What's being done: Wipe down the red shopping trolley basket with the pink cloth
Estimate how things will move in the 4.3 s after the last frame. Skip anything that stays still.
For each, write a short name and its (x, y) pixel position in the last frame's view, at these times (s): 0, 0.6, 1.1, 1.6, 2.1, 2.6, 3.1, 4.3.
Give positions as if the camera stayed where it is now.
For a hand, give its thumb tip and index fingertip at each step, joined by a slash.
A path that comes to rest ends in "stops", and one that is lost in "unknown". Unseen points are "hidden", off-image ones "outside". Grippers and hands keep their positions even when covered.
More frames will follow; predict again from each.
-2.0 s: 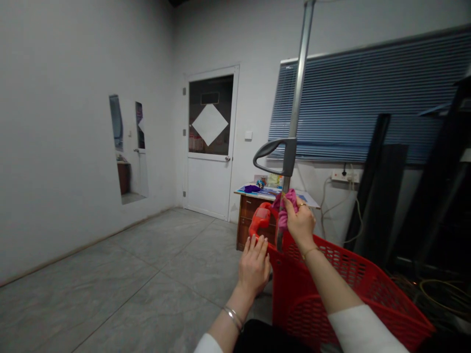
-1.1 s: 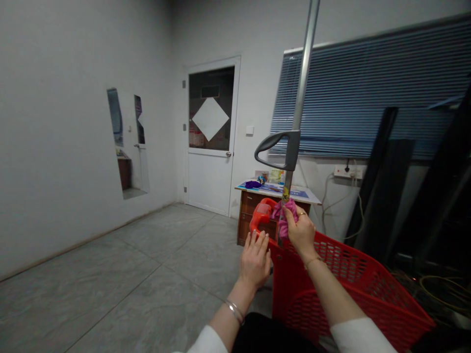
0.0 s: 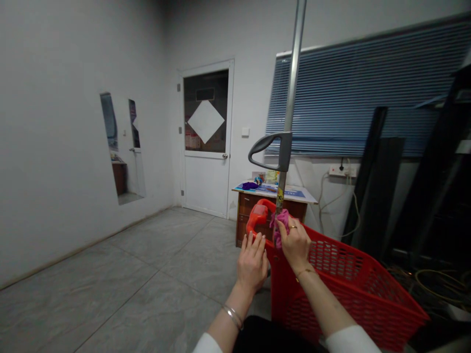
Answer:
pink cloth: (280, 226) (281, 223) (281, 221) (286, 242) (318, 266) (308, 262) (324, 276) (349, 295)
red shopping trolley with metal pole: (331, 282) (331, 284) (331, 282) (331, 280) (331, 279) (322, 279) (322, 278) (316, 278)
left hand: (261, 254)/(267, 236) (261, 253)/(267, 236) (262, 252)/(268, 235) (262, 251)/(268, 236) (261, 249)/(267, 235) (250, 240)/(256, 229) (273, 251)/(278, 237) (287, 255)/(287, 245)
right hand: (279, 223)/(284, 216) (279, 223)/(287, 208) (278, 221)/(286, 208) (273, 246)/(282, 231) (310, 273)/(308, 256) (291, 255)/(291, 250) (305, 266)/(305, 262) (325, 283)/(324, 274)

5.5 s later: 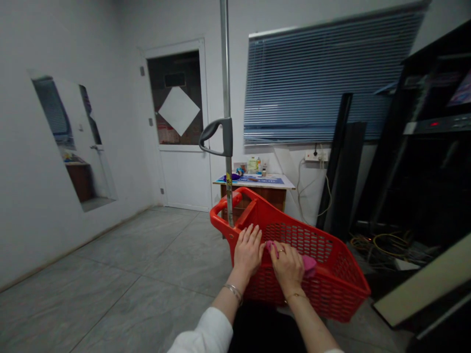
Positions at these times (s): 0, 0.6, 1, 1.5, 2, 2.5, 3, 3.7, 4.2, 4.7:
pink cloth: (292, 257) (316, 265) (302, 263) (315, 266) (322, 269) (299, 259) (318, 265) (335, 273) (308, 264) (311, 263)
right hand: (274, 248)/(275, 242) (294, 256)/(293, 246) (284, 255)/(283, 249) (294, 255)/(294, 249) (301, 262)/(301, 254) (281, 252)/(280, 244) (295, 256)/(296, 249) (311, 260)/(311, 254) (291, 256)/(289, 250) (288, 253)/(289, 248)

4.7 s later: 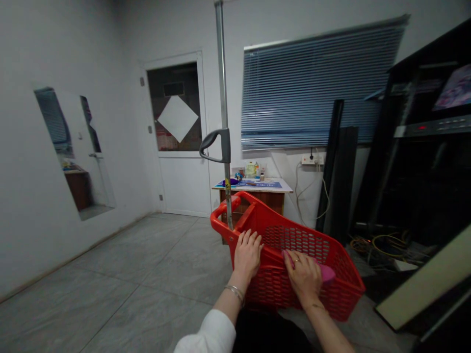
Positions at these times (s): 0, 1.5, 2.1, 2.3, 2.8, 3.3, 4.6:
pink cloth: (310, 266) (329, 275) (316, 271) (325, 273) (305, 267) (301, 265) (330, 276)
right hand: (287, 257)/(289, 252) (304, 262)/(305, 259) (295, 263)/(295, 258) (302, 263)/(302, 258) (287, 259)/(286, 254) (280, 253)/(281, 248) (308, 264)/(309, 261)

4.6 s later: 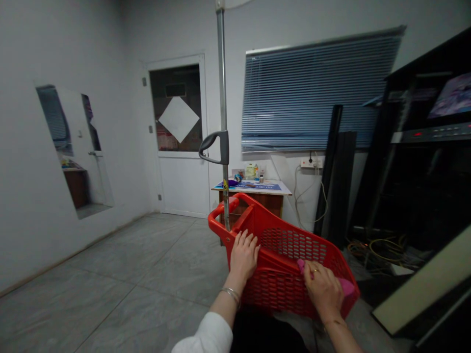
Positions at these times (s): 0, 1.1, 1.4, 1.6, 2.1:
pink cloth: (327, 278) (302, 268) (300, 268) (327, 278) (292, 266)
right hand: (305, 266)/(306, 263) (280, 255)/(282, 252) (282, 258)/(283, 255) (304, 266)/(305, 263) (273, 252)/(273, 252)

